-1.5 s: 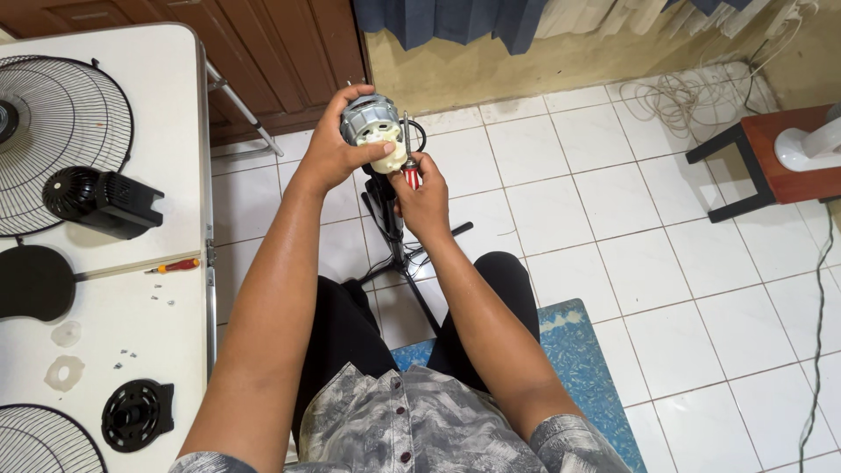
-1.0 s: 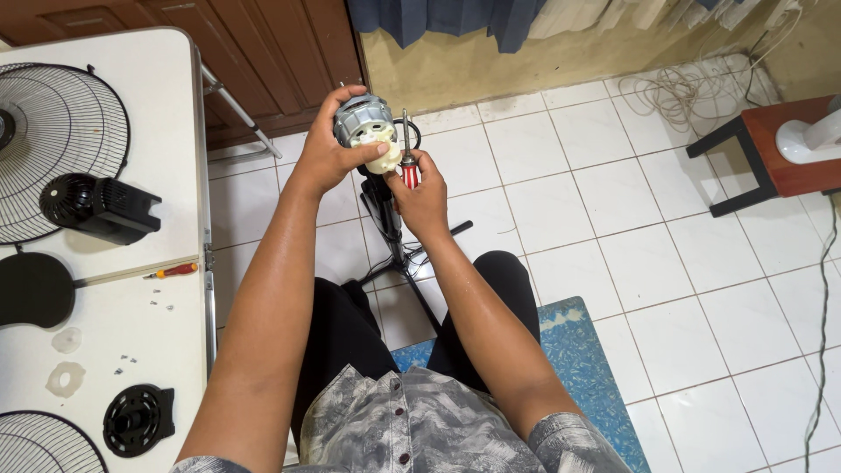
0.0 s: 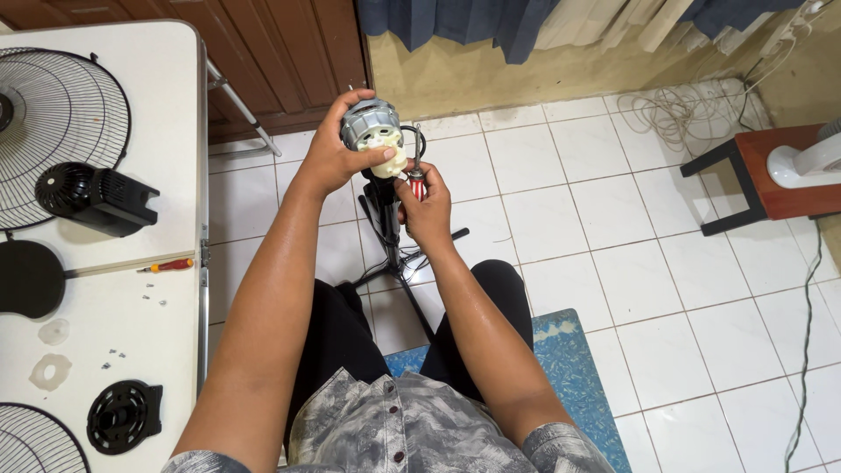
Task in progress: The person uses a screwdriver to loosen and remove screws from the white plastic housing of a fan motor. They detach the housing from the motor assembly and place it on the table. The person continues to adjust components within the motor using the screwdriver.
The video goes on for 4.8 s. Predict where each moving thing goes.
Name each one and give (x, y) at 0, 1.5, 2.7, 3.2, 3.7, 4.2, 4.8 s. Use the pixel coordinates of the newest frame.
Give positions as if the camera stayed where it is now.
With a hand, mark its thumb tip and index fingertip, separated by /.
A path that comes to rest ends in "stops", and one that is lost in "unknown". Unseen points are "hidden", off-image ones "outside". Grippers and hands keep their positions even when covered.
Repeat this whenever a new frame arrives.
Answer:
red and white striped screwdriver: (418, 184) (417, 185) (413, 195) (413, 197) stops
left hand: (390, 157)/(373, 96) (393, 158)/(374, 98) (391, 163)/(369, 102) (391, 163)/(369, 101) (392, 167)/(369, 103) (394, 173)/(372, 105) (393, 175)/(371, 107)
right hand: (396, 181)/(402, 170) (396, 181)/(401, 173) (392, 192)/(398, 179) (393, 194)/(398, 179) (392, 199)/(398, 184) stops

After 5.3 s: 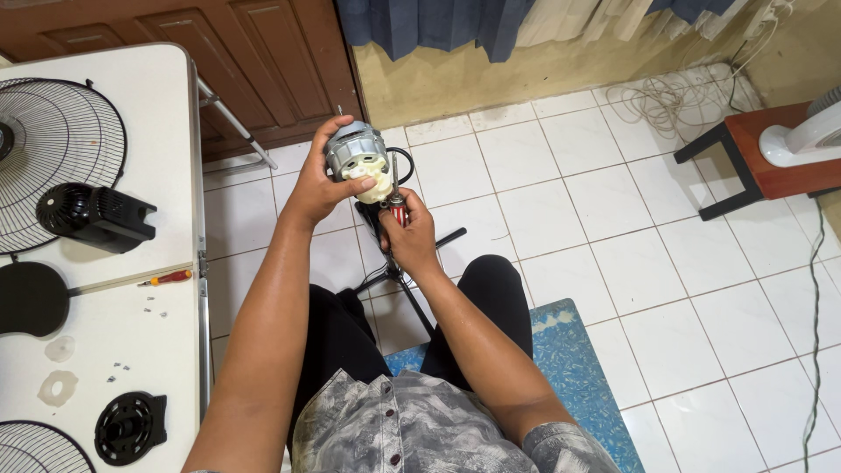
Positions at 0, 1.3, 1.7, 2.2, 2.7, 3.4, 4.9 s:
fan motor with white plastic housing on black stand: (359, 158) (353, 156) (347, 157) (348, 154) (330, 144) (325, 144) (354, 121)
red and white striped screwdriver: (398, 210) (404, 201) (403, 199) (410, 232) (376, 238) (355, 228) (405, 207)
left hand: (372, 185)/(351, 121) (330, 134)/(342, 117) (323, 133)/(341, 126) (363, 171)/(336, 135) (317, 159)/(321, 119) (298, 149)/(316, 119) (377, 123)/(351, 95)
right hand: (381, 211)/(380, 199) (380, 200)/(385, 184) (383, 200)/(385, 179) (400, 242)/(403, 207) (371, 254)/(375, 215) (348, 242)/(351, 205) (404, 219)/(404, 184)

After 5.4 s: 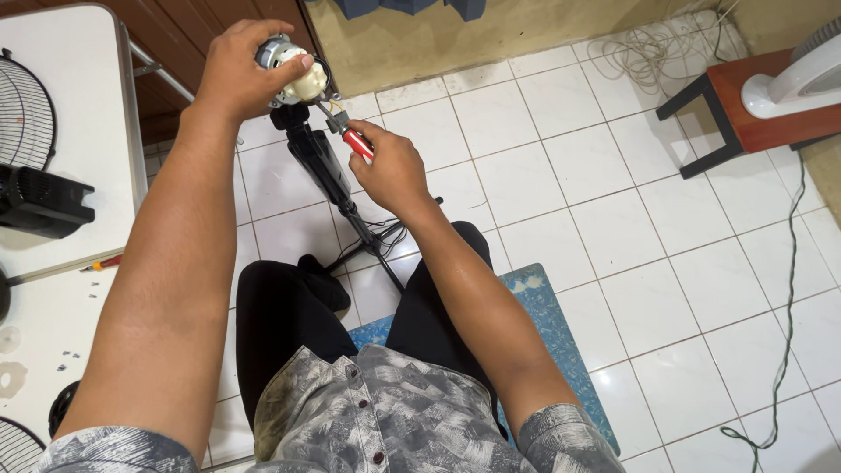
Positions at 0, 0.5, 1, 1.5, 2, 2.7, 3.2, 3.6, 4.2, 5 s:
red and white striped screwdriver: (355, 141) (351, 136) (352, 120) (358, 100) (354, 78) (370, 99) (375, 98) stops
left hand: (309, 66)/(286, 31) (312, 73)/(287, 33) (311, 69)/(287, 33) (311, 67)/(285, 36) (317, 53)/(290, 32) (322, 59)/(297, 33) (321, 65)/(300, 39) stops
right hand: (354, 154)/(349, 122) (349, 147)/(341, 114) (351, 130)/(350, 110) (363, 91)/(375, 118) (350, 88)/(360, 74) (363, 112)/(362, 95) (368, 109)/(367, 92) stops

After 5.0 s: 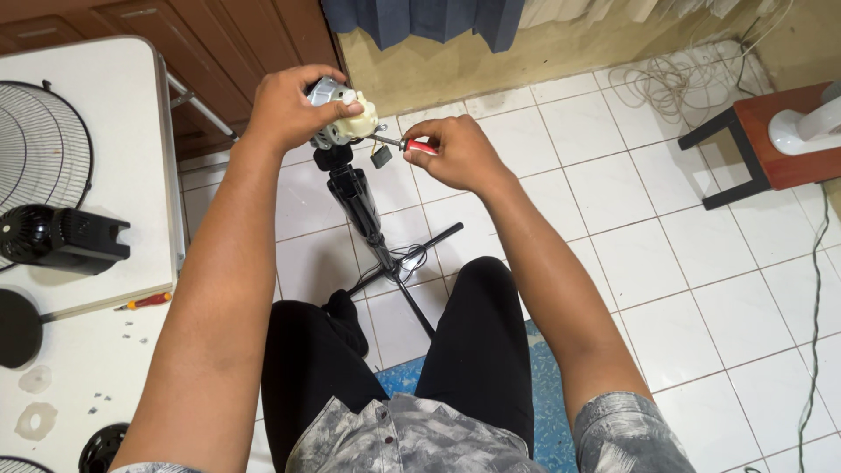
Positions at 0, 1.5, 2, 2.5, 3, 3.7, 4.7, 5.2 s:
fan motor with white plastic housing on black stand: (342, 112) (302, 90) (304, 99) (330, 115) (324, 115) (326, 115) (322, 110) (326, 106)
red and white striped screwdriver: (417, 146) (379, 122) (375, 122) (396, 156) (391, 164) (386, 179) (373, 174) (382, 164)
left hand: (357, 112)/(340, 82) (316, 88)/(303, 63) (319, 100)/(308, 71) (348, 122)/(326, 79) (351, 119)/(294, 87) (343, 126)/(300, 85) (338, 109)/(309, 82) (346, 108)/(309, 82)
right hand: (408, 156)/(407, 139) (370, 130)/(370, 116) (367, 132)/(371, 120) (405, 162)/(408, 172) (400, 173)/(388, 174) (389, 190)/(388, 179) (367, 179)/(382, 186) (379, 172)/(398, 167)

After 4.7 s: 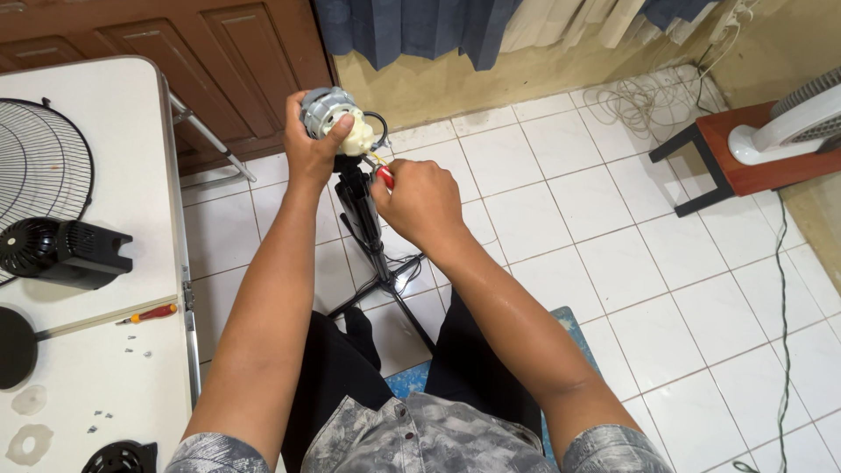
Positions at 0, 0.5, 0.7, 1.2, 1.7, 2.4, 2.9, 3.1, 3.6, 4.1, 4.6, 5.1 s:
red and white striped screwdriver: (385, 176) (393, 167) (400, 164) (406, 167) (415, 164) (421, 154) (421, 153) (420, 152) (421, 163) (420, 173) (417, 173) (412, 182)
left hand: (351, 118)/(322, 95) (359, 117)/(322, 95) (361, 118)/(323, 96) (360, 123)/(318, 100) (348, 154)/(303, 125) (356, 158)/(310, 125) (358, 155)/(315, 123) (357, 155)/(315, 123) (356, 157)/(313, 122) (356, 159)/(315, 122) stops
right hand: (380, 180)/(393, 188) (390, 174)/(407, 171) (396, 162)/(418, 164) (404, 176)/(421, 166) (421, 170)/(430, 173) (419, 167)/(439, 158) (425, 167)/(434, 144) (427, 157)/(438, 146) (428, 170)/(441, 162) (419, 177)/(440, 183) (411, 178)/(436, 170) (424, 178)/(431, 192)

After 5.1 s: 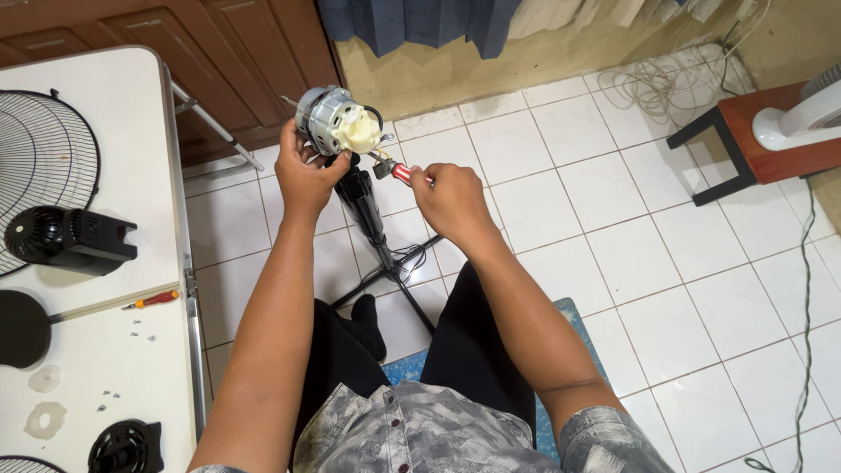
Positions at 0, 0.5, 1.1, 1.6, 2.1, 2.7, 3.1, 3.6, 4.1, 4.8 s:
red and white striped screwdriver: (403, 173) (410, 168) stops
right hand: (415, 169)/(423, 183) (404, 172)/(434, 175) (414, 158)/(432, 161) (418, 175)/(417, 156) (419, 173)/(427, 151) (421, 180)/(432, 156) (423, 175)/(430, 157) (418, 175)/(429, 162) (410, 182)/(427, 171) (416, 174)/(429, 163)

